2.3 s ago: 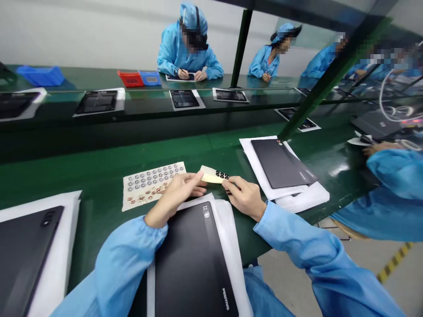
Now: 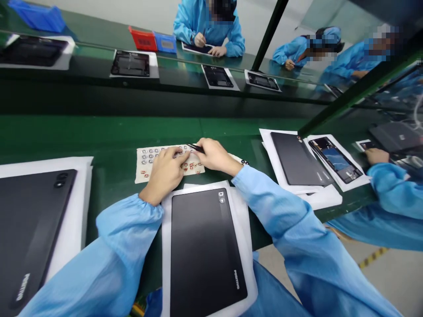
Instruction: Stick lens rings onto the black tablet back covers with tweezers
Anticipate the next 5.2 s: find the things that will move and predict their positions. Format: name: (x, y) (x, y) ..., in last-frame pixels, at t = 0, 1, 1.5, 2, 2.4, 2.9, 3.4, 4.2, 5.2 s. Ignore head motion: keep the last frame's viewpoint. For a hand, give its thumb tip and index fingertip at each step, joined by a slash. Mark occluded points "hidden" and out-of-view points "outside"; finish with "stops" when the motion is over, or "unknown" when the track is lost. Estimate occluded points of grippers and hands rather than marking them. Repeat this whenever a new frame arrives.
black tweezers: (196, 148) (224, 210) (249, 184) (248, 178) (248, 178) (247, 194) (237, 230) (234, 203) (235, 208)
black tablet back cover with foam sheet: (205, 251) (205, 251) (205, 251) (207, 238) (207, 236) (38, 257) outside stops
left hand: (179, 164)/(190, 152) (207, 186)/(206, 188) (207, 184)/(206, 186) (184, 195)/(186, 187) (188, 217)/(189, 205) (42, 230)/(58, 229) unknown
right hand: (196, 153)/(199, 153) (229, 201)/(221, 194) (234, 184)/(232, 178) (232, 180)/(239, 190) (231, 182)/(235, 190) (237, 202)/(230, 189) (244, 227)/(228, 225) (229, 204)/(225, 195) (239, 211)/(237, 208)

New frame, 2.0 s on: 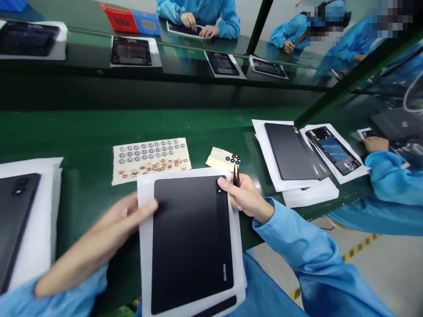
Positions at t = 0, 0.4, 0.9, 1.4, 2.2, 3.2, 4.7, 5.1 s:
black tweezers: (236, 175) (235, 175) (235, 192) (226, 230) (223, 202) (223, 207) (220, 204) (225, 196)
black tablet back cover with foam sheet: (192, 242) (193, 239) outside outside stops
left hand: (162, 198)/(167, 187) (169, 222)/(174, 206) outside/(1, 250) unknown
right hand: (217, 179)/(226, 188) (216, 181)/(223, 188) (223, 202)/(217, 188) (233, 226)/(216, 226) (217, 203)/(213, 193) (228, 210)/(226, 207) (228, 212)/(224, 205) (241, 174)/(235, 171)

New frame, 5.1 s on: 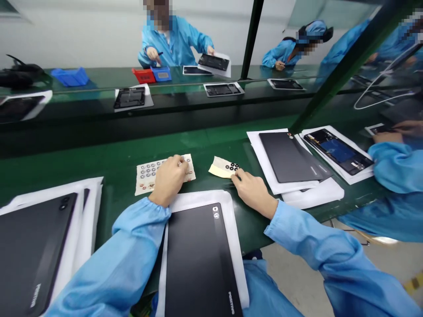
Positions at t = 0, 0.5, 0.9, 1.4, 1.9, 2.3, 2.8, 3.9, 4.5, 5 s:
black tweezers: (225, 200) (230, 192) (242, 173) (224, 229) (216, 216) (180, 161) (213, 187) (222, 226) (233, 208) (238, 185)
black tablet back cover with foam sheet: (200, 262) (200, 262) (200, 262) (200, 262) (200, 262) (200, 262) (200, 262) (200, 262) (200, 262) (202, 246)
left hand: (187, 168)/(189, 171) (228, 172)/(228, 176) (233, 178)/(231, 176) (196, 177)/(195, 171) (168, 172)/(173, 165) (170, 175)/(178, 166) (169, 175)/(175, 161) (195, 199)/(198, 189) (190, 197)/(194, 193) (178, 204)/(181, 198)
right hand: (239, 181)/(235, 179) (233, 184)/(227, 180) (232, 170)/(233, 173) (224, 222)/(219, 218) (211, 208)/(214, 210) (178, 166)/(183, 163) (207, 186)/(203, 182) (217, 218)/(214, 206) (219, 213)/(221, 207) (223, 189)/(227, 190)

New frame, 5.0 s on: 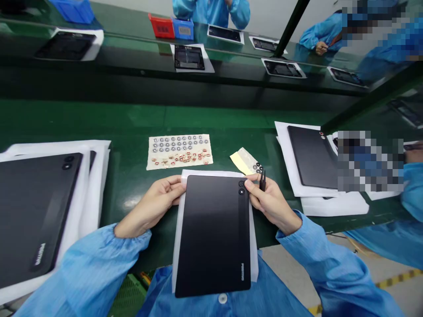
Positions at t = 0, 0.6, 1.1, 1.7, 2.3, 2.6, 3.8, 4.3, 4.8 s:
black tweezers: (263, 180) (256, 172) (248, 179) (243, 182) (243, 187) (244, 186) hidden (255, 197) hidden
black tablet back cover with foam sheet: (214, 234) (197, 236) (198, 231) (199, 231) (199, 230) (194, 233) outside outside outside
left hand: (195, 187)/(196, 182) (185, 182)/(189, 174) (187, 180)/(188, 176) (188, 181)/(188, 175) (186, 182)/(186, 173) (185, 180)/(187, 174) outside (72, 243)/(84, 221) (174, 248)/(187, 237)
right hand: (247, 181)/(247, 182) (242, 174)/(234, 178) (228, 187)/(242, 192) (227, 184)/(232, 192) (225, 192)/(225, 189) (225, 189)/(226, 189) unknown

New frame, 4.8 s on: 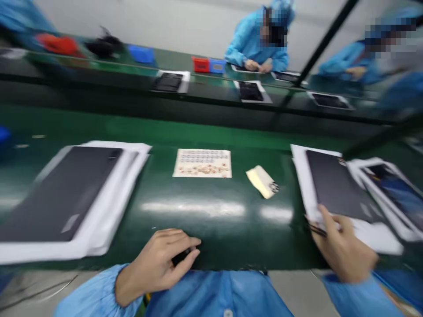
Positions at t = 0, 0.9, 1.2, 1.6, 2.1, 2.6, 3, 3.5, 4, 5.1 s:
black tweezers: hidden hidden hidden hidden hidden (251, 213) (250, 206) (250, 203) (249, 206) (262, 208)
bunch of black tablet back covers with foam sheets: (338, 185) (354, 188) (355, 189) (355, 190) (265, 229) (217, 256) stops
left hand: (190, 253)/(202, 243) (330, 196)/(323, 195) (335, 187)/(327, 189) (353, 180)/(337, 183) (250, 222)/(246, 209) (205, 228)/(199, 223) (242, 212)/(242, 207) (241, 201)/(244, 204) (242, 203)/(244, 204) (260, 178)/(257, 186)

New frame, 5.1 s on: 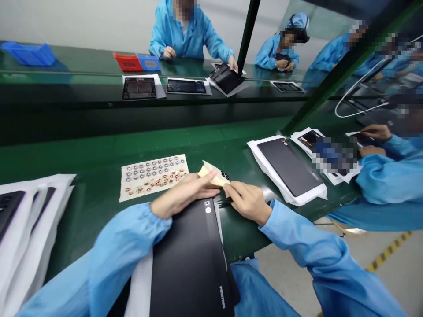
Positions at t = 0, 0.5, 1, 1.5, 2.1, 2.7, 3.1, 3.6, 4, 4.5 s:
black tweezers: (226, 201) (238, 178) (257, 172) (215, 228) (161, 164) (204, 182) (215, 221) (216, 219) (218, 216) (222, 187)
left hand: (214, 174)/(216, 182) (227, 184)/(225, 180) (229, 180)/(225, 174) (185, 224)/(183, 214) (148, 179)/(162, 168) (155, 190)/(161, 170) (178, 203)/(181, 195) (187, 198)/(189, 200) (188, 196)/(189, 201) (189, 192)/(191, 196)
right hand: (231, 193)/(225, 188) (230, 179)/(228, 178) (248, 168)/(242, 169) (213, 220)/(208, 211) (163, 169)/(170, 168) (192, 186)/(191, 180) (216, 213)/(207, 206) (215, 212)/(207, 206) (212, 208)/(205, 200) (204, 199)/(209, 195)

